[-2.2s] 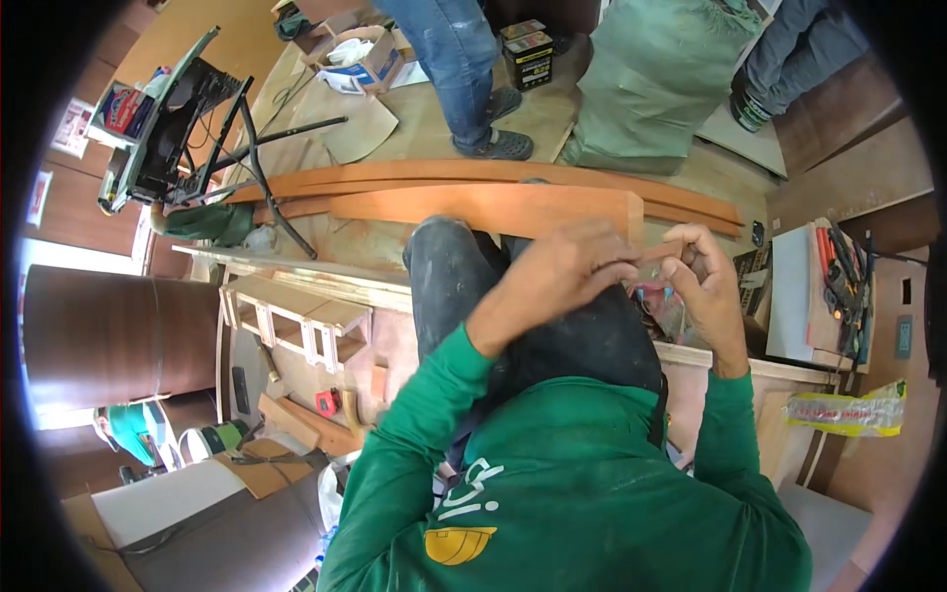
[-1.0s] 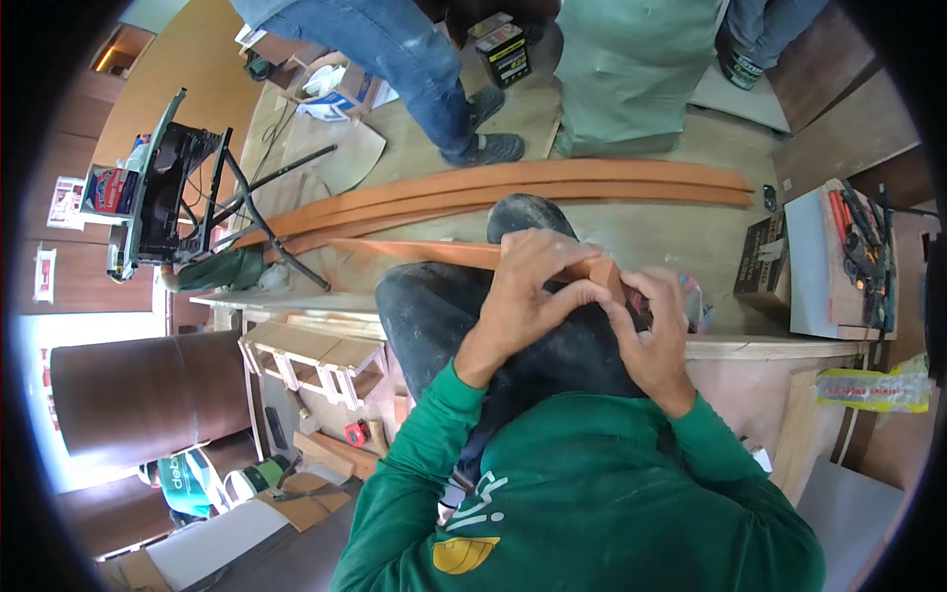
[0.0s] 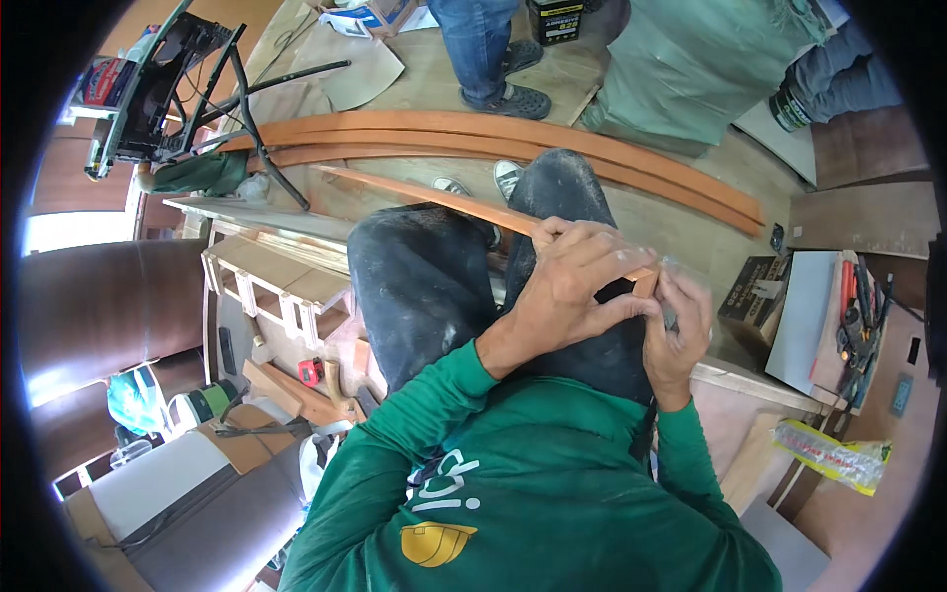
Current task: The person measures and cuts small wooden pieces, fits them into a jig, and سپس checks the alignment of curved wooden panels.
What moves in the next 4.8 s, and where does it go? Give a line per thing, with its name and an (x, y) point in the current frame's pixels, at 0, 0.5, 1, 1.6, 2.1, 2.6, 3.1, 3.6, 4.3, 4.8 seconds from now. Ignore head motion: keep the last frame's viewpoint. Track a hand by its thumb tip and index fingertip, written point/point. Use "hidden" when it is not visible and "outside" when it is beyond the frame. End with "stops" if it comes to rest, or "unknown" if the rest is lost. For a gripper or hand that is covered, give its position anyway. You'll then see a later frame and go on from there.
long orange-brown wooden plank: (481, 212) (492, 207) (500, 210) (498, 211) (491, 211) (491, 215) (490, 215) (482, 210) (468, 210) (458, 212)
small orange-brown wooden piece: (645, 283) (642, 282) (622, 282) (611, 276) (606, 280) (603, 282) (601, 283) (598, 281) (614, 287) (616, 294)
left hand: (649, 313)/(646, 254) (635, 310)/(636, 267) (618, 313)/(616, 273) (606, 302)/(601, 257) (598, 305)/(599, 263) (597, 311)/(593, 268) (598, 310)/(593, 269) (598, 308)/(600, 252) (617, 312)/(614, 266) (621, 315)/(610, 270)
right hand: (645, 297)/(660, 278) (637, 298)/(655, 279) (624, 294)/(645, 274) (636, 290)/(622, 274) (629, 292)/(615, 273) (627, 292)/(613, 273) (630, 286)/(612, 273) (632, 285)/(611, 265) (644, 284)/(623, 265) (647, 284)/(625, 268)

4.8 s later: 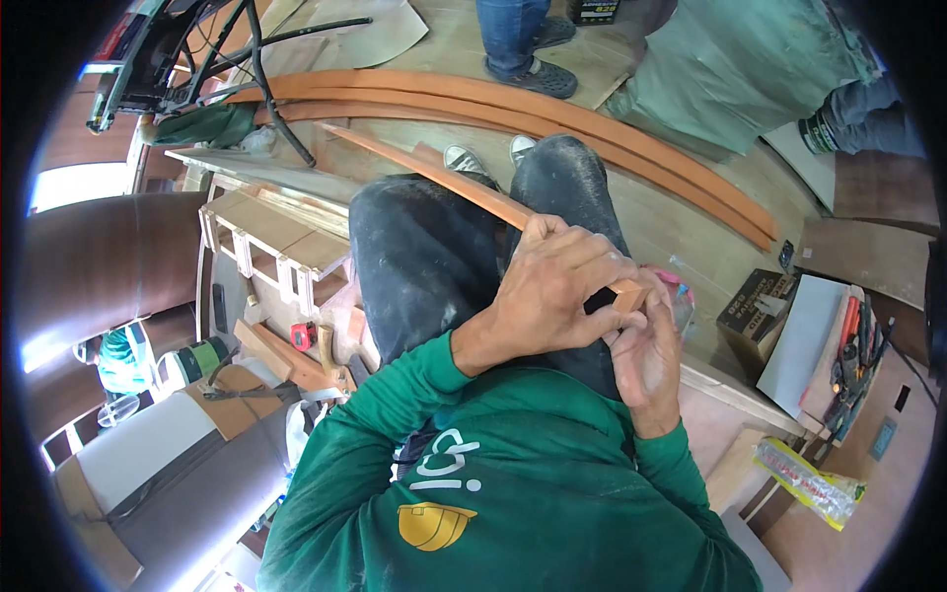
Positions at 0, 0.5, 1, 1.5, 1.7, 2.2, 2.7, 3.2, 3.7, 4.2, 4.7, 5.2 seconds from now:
long orange-brown wooden plank: (476, 192) (493, 202) (520, 207) (464, 187) (459, 177) (391, 156) (345, 194) (366, 154) (357, 167) (347, 181) (451, 172) (420, 141)
small orange-brown wooden piece: (629, 297) (613, 305) (614, 304) (641, 286) (677, 288) hidden hidden hidden hidden hidden hidden hidden
left hand: (632, 321)/(628, 275) (621, 326)/(619, 278) (613, 333)/(613, 286) (648, 314)/(632, 282) (669, 309)/(654, 276) (700, 262)/(691, 236) (601, 302)/(598, 264) (446, 503)/(434, 496) (460, 469)/(448, 464) (642, 228)/(635, 204) (660, 281)/(652, 258) (687, 265)/(688, 225)
right hand: (661, 291)/(640, 270) (662, 302)/(633, 283) (670, 308)/(666, 287) (797, 249)/(793, 209) (796, 162)/(775, 98) (311, 348)/(285, 318) (355, 389)/(343, 372) (334, 341)/(314, 304) (304, 344)/(276, 309) (543, 150)/outside (652, 144)/(655, 60) (361, 232)/(351, 135)

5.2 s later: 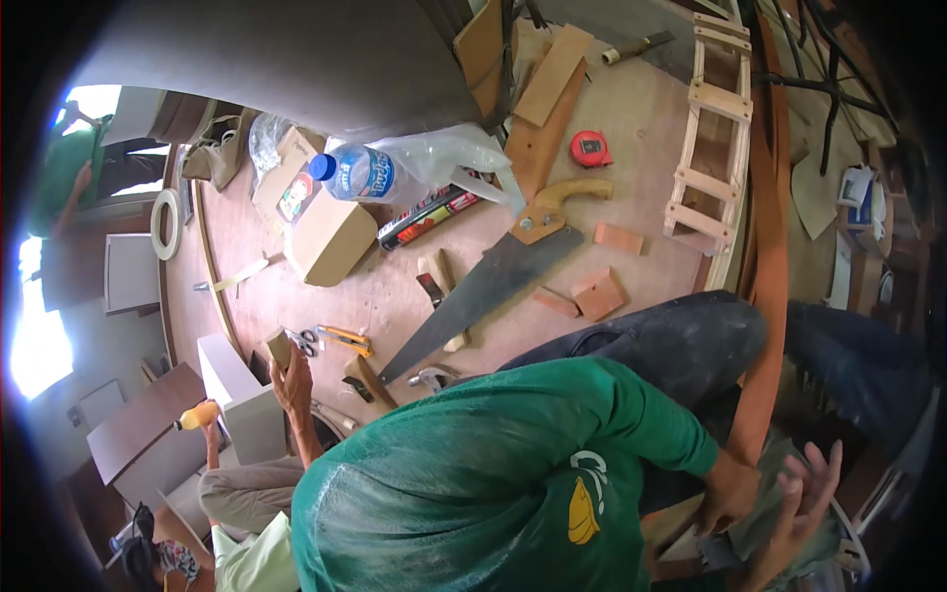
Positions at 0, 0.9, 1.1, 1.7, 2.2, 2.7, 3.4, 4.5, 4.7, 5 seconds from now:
long orange-brown wooden plank: (771, 311) (772, 283) (764, 286) (767, 280) (771, 278) (762, 326) (755, 463) (759, 452) (759, 442) (758, 420)
hand saw with wooden handle: (496, 278) (496, 278) (496, 278) (516, 309) (487, 258) (479, 241) hidden hidden hidden hidden
screwdriver with amber handle: hidden hidden hidden hidden hidden hidden (578, 558) (529, 493) (526, 524) (577, 550)
left hand: (696, 530)/(711, 520) (312, 370)/(305, 354) (311, 371)/(305, 356) (314, 370)/(309, 359) (323, 364)/(318, 352) (697, 519)/(709, 513) (684, 503)/(708, 497) (682, 495)/(709, 488) (678, 499)/(704, 495) (672, 508)/(700, 500)
right hand: (804, 469)/(836, 434) (730, 383)/(757, 333) (613, 256)/(613, 213) (630, 269)/(640, 251) (617, 160)/(623, 133) (806, 462)/(834, 451) (517, 590)/outside (520, 496)/(527, 493) (512, 537)/(521, 535) (580, 541)/(591, 548)

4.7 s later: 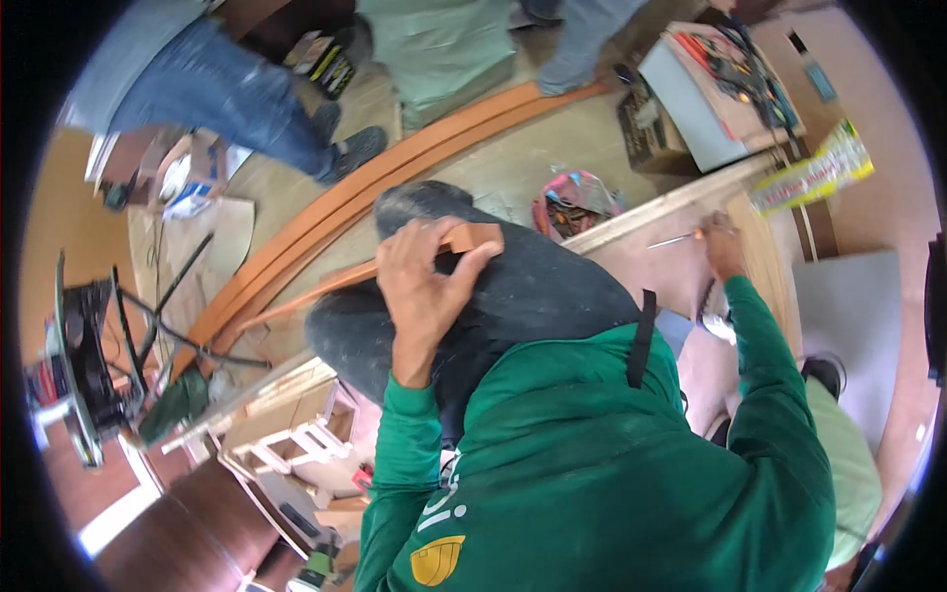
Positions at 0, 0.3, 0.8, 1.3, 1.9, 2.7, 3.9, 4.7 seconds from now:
long orange-brown wooden plank: (348, 278) (344, 281) (345, 284) (356, 277) (342, 254) (336, 256) (335, 260) (302, 281)
small orange-brown wooden piece: (476, 238) (484, 234) (489, 233) (495, 224) (462, 183) (445, 192) (449, 181) (436, 192)
screwdriver with amber handle: (685, 237) (667, 191) (707, 212) stops
left hand: (489, 248)/(455, 227) (501, 248)/(463, 229) (506, 244)/(468, 227) (514, 237)/(469, 221) (495, 217)/(450, 172) (464, 177)/(447, 159) (461, 161)/(457, 151) (438, 226)/(447, 156)
right hand: (709, 234)/(703, 221) (656, 194)/(656, 166) (496, 211)/(484, 209) (501, 200)/(487, 201) (468, 155)/(451, 147) (459, 171)/(450, 161) (469, 179)/(457, 174) (451, 173)/(442, 166)

